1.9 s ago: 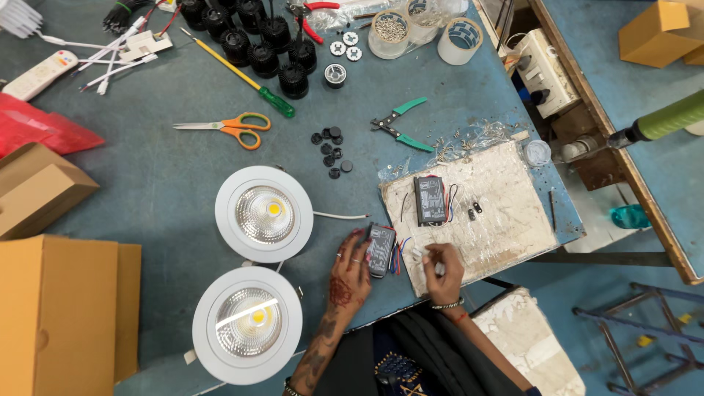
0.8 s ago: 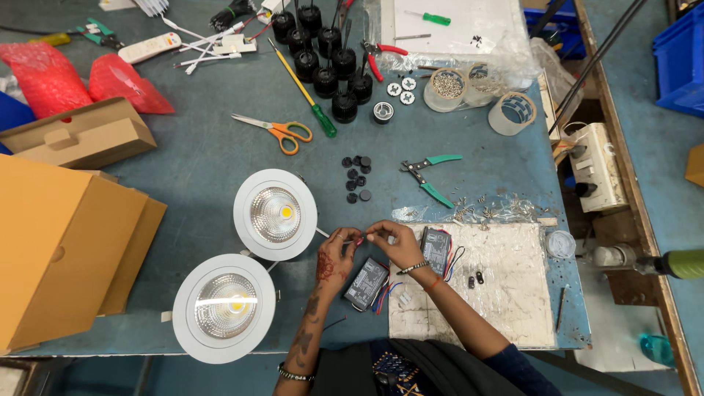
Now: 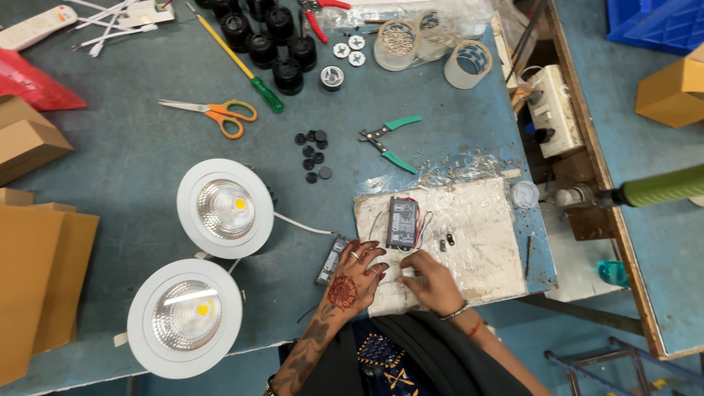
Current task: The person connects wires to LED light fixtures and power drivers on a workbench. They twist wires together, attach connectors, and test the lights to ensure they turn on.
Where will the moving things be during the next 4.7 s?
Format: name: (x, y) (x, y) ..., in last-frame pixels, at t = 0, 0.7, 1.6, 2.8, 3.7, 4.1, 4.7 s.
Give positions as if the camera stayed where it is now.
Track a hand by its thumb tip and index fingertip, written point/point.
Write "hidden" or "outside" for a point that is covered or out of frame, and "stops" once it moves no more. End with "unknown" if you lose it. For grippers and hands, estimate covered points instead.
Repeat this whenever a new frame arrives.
black LED driver with wires: (403, 221) (403, 221) (404, 221) hidden hidden (392, 210) (396, 211)
left hand: (380, 277)/(385, 268) (399, 261)/(403, 252) (409, 252)/(418, 239) (410, 243)/(407, 196) (402, 226)/(420, 212) (438, 255)/(450, 230) (407, 263)/(411, 257)
right hand: (400, 278)/(401, 265) (435, 232)/(441, 224) (453, 240)/(447, 231) (413, 208)/(408, 200) (476, 275)/(463, 266) (454, 252)/(445, 247) (431, 268)/(426, 261)

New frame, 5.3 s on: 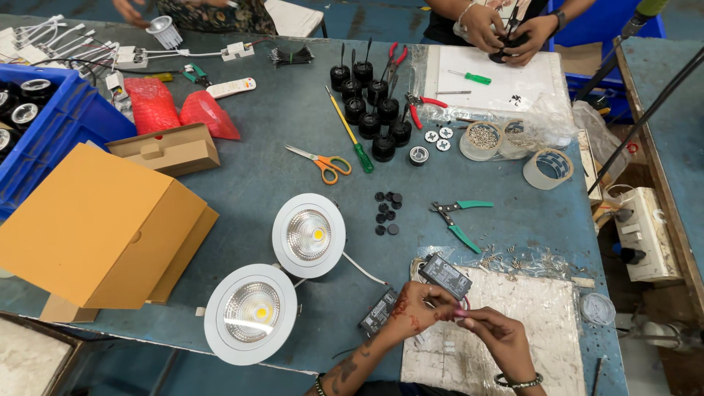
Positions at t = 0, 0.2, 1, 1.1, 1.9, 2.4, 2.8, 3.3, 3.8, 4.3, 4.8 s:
left hand: (457, 311)/(458, 304) (452, 306)/(453, 301) (419, 328)/(421, 316) (419, 336)/(417, 317) (419, 314)/(419, 302) (413, 315)/(414, 303) (417, 315)/(418, 298) (420, 317)/(423, 308) (417, 307)/(421, 295) (411, 299)/(416, 295) (416, 302)/(420, 301)
right hand: (470, 323)/(464, 313) (469, 314)/(462, 308) (460, 303)/(459, 298) (461, 304)/(459, 297) (446, 314)/(445, 307) (443, 314)/(441, 307) (440, 315)/(439, 307) (438, 313)/(438, 304) (446, 301)/(439, 294) (446, 299)/(443, 289) (435, 301)/(435, 297)

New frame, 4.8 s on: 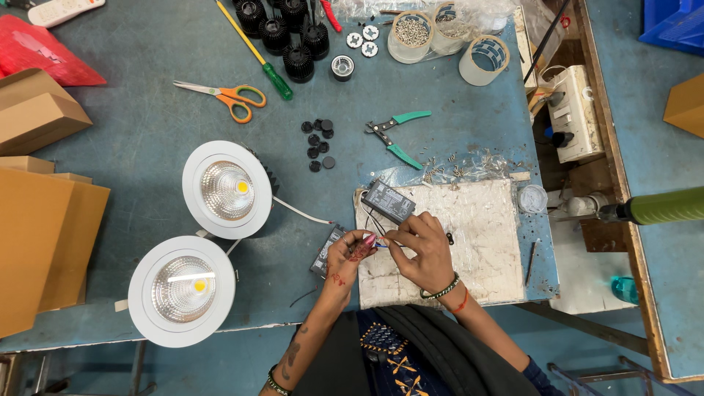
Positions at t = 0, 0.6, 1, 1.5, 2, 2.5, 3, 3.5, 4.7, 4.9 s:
black LED driver with wires: (328, 252) (328, 252) (328, 252) (337, 250) (341, 242) (335, 247) (332, 245) (333, 243) (327, 246) (327, 245)
small white wire connector: (368, 238) (369, 237) (373, 238) (364, 257) (364, 257) (364, 257) (364, 247) (364, 240) (384, 234) (387, 234)
left hand: (369, 241)/(374, 237) (371, 239)/(377, 236) (376, 241)/(380, 239) (337, 248)/(338, 241) (364, 274)/(359, 253) (351, 262)/(351, 251) (348, 255)/(353, 248) (352, 249)/(357, 245) (364, 243)/(367, 239) (368, 243)/(369, 239)
right hand: (388, 240)/(387, 237) (387, 241)/(388, 238) (387, 244)/(386, 240) (436, 234)/(435, 227) (397, 279)/(395, 263) (398, 250)/(392, 241) (372, 244)/(368, 238) (370, 241)/(365, 230) (390, 238)/(384, 227) (392, 239)/(385, 225)

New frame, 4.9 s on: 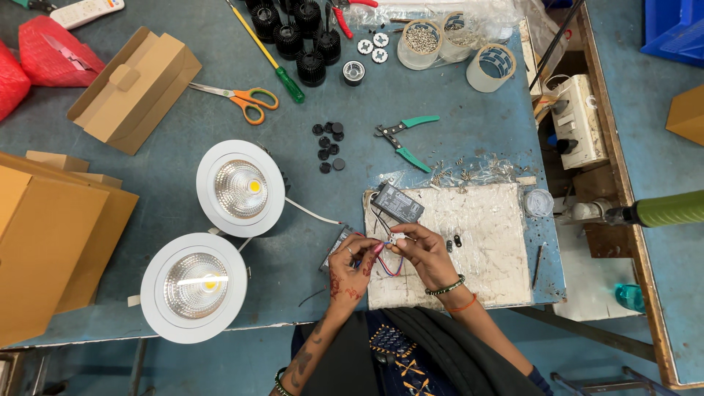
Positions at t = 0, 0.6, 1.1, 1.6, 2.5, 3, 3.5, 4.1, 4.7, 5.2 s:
black LED driver with wires: (339, 247) (339, 250) (348, 254) (343, 252) (335, 263) stops
larger white round downlight: (194, 288) (194, 288) (194, 288) (194, 288) (194, 288) (194, 288) (194, 288) (175, 303) (172, 273) (145, 267)
small white wire connector: (397, 238) (398, 237) (412, 229) (422, 226) (409, 238) (410, 242) (408, 238) hidden hidden hidden
left hand: (378, 246)/(379, 242) (382, 248)/(383, 244) (344, 244)/(347, 232) (371, 273)/(361, 265) (392, 248)/(395, 240) (390, 253)/(395, 246) (392, 247)/(398, 244) (239, 332)/(199, 274) (183, 280)/(202, 260) (223, 267)/(235, 239)
right hand: (401, 243)/(394, 230) (397, 246)/(394, 231) (412, 237)/(409, 223) (422, 233)/(419, 219) (413, 243)/(407, 233) (412, 248)/(406, 239) (406, 243)/(401, 235) (332, 200)/(326, 180) (281, 197)/(290, 192) (316, 236)/(315, 228)

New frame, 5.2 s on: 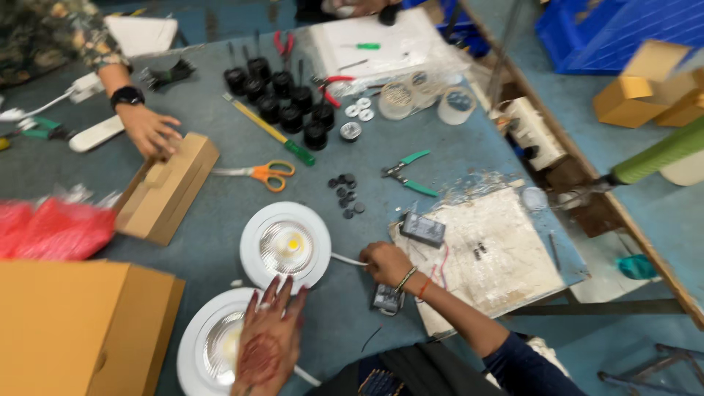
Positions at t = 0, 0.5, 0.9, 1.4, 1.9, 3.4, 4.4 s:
smaller white round downlight: (285, 247) (276, 262) (274, 274) stops
larger white round downlight: (228, 344) hidden hidden hidden hidden (222, 361) (222, 361)
left hand: (295, 324)/(301, 291) (360, 287)/(362, 265) (356, 294)/(359, 288) (359, 281)/(359, 274) (342, 278)/(344, 272) (344, 263)/(350, 263) (349, 269)/(354, 274)
right hand: (366, 269)/(362, 262) (374, 269)/(373, 262) (367, 288)/(368, 287) (371, 273)/(373, 272) (357, 268)/(356, 268) (362, 266)/(353, 259) (365, 271)/(360, 263)

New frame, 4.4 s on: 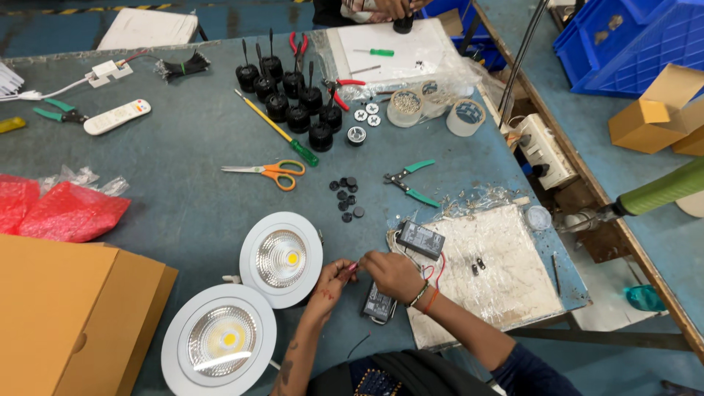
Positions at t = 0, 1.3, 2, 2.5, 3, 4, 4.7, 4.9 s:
small white wire connector: hidden hidden hidden hidden (418, 256) (356, 267) hidden hidden
right hand: (369, 271)/(365, 263) (364, 267)/(369, 262) (373, 268)/(364, 266) (417, 212)/(414, 216) (421, 261)/(419, 261) (355, 270)/(355, 264) (359, 262)/(357, 265) (360, 262)/(361, 268)

